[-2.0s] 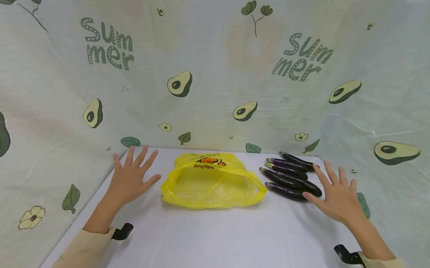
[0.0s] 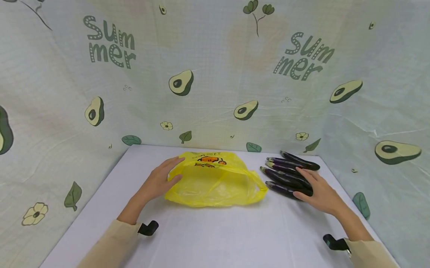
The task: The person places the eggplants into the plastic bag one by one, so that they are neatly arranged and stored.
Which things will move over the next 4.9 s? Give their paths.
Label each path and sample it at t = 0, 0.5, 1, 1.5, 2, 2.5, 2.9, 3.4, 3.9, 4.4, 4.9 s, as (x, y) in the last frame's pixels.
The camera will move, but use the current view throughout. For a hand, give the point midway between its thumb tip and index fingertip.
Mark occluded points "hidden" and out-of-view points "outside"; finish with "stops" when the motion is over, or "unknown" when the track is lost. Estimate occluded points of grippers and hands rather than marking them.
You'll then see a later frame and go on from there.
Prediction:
dark purple eggplant: (286, 191) (286, 191) (286, 191) (287, 190) (288, 191) (290, 192) (291, 193) (289, 192) (289, 187) (285, 184) (274, 186)
left hand: (182, 169) (183, 171) (184, 174) (184, 176) (183, 177) (182, 178) (183, 178) (184, 177) (186, 179) (189, 181) (191, 182)
right hand: (299, 182) (296, 184) (295, 188) (297, 194) (299, 197) (299, 198) (301, 199) (299, 201) (299, 194) (293, 192) (285, 195)

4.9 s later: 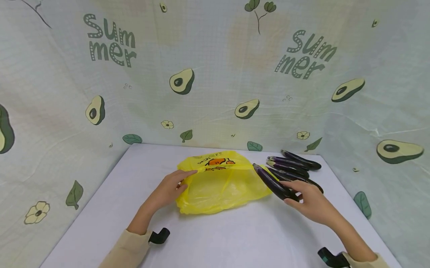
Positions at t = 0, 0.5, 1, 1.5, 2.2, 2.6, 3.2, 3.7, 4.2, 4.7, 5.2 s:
dark purple eggplant: (275, 185) (262, 189) (259, 190) (259, 187) (253, 182) (249, 178) stops
right hand: (286, 194) (273, 197) (268, 199) (267, 195) (261, 189) (258, 185) stops

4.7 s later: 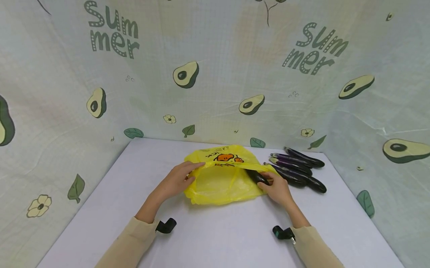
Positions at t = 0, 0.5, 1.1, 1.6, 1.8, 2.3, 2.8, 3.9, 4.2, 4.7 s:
right hand: (262, 180) (262, 179) (262, 177) (263, 177) (263, 177) (264, 177) (274, 176) (295, 177) (294, 180) (295, 184)

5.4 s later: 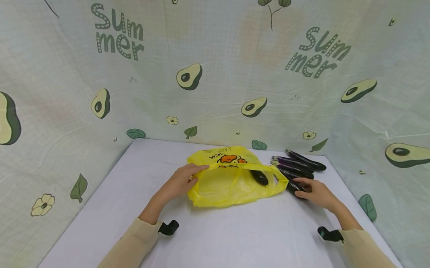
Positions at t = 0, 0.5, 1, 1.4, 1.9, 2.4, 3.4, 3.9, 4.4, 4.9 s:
dark purple eggplant: (293, 185) (293, 184) (289, 178) (287, 177) (282, 179) (274, 184) (266, 186) (261, 183) (258, 180) (254, 179)
right hand: (298, 190) (298, 187) (298, 184) (297, 183) (293, 187) (287, 191) (277, 194) (271, 190) (266, 188) (262, 187)

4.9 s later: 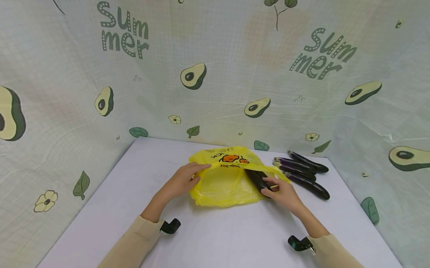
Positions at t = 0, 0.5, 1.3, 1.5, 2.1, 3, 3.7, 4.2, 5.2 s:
dark purple eggplant: (257, 179) (254, 179) (254, 179) (253, 178) (251, 176) stops
right hand: (265, 187) (262, 188) (261, 188) (261, 187) (258, 184) (258, 183) (259, 181) (260, 181) (286, 177)

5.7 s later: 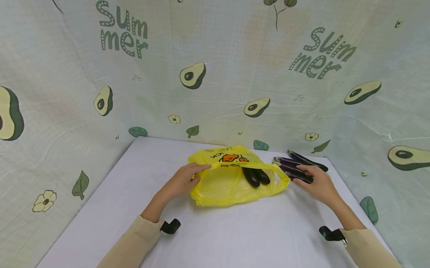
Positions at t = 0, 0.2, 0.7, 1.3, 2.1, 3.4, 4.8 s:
long dark purple eggplant: (307, 185) (307, 185) (307, 185) (309, 184) (310, 184) (310, 181) (284, 183)
right hand: (300, 175) (305, 177) (313, 182) (316, 188) (319, 190) (318, 190) (293, 192)

